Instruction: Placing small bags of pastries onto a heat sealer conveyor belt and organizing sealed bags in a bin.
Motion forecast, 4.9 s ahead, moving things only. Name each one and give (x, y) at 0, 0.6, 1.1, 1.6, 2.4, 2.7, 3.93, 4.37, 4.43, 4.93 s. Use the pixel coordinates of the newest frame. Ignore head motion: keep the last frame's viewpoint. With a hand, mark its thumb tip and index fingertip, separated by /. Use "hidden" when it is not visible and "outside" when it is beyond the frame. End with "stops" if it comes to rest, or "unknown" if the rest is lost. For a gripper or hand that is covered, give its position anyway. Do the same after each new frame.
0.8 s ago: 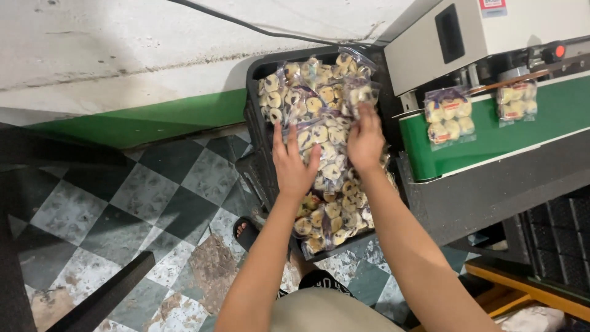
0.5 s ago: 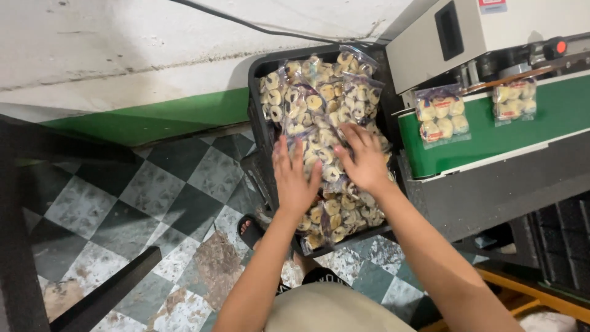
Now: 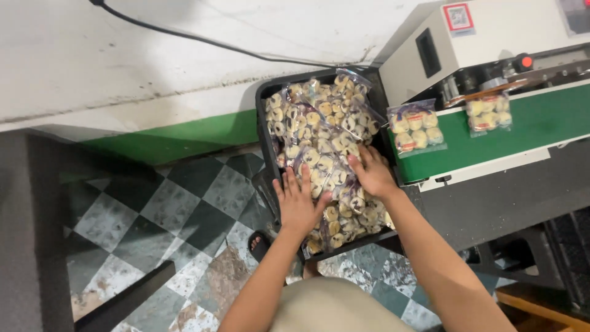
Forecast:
clear bag of round pastries: (416, 129) (416, 129) (416, 129) (416, 129) (387, 123) (391, 115) (326, 122) stops
clear bag of round pastries: (489, 113) (489, 113) (489, 113) (462, 125) (455, 123) (438, 123) (346, 176) stops
left hand: (332, 196)/(304, 167) (330, 206)/(307, 173) (332, 212)/(307, 176) (349, 186)/(338, 168) (376, 135)/(357, 115) (396, 126)/(358, 105) unknown
right hand: (348, 159)/(357, 146) (357, 190)/(376, 173) (358, 217)/(384, 199) (477, 126)/(489, 120) (454, 141)/(477, 128) (439, 139)/(466, 131) outside unknown

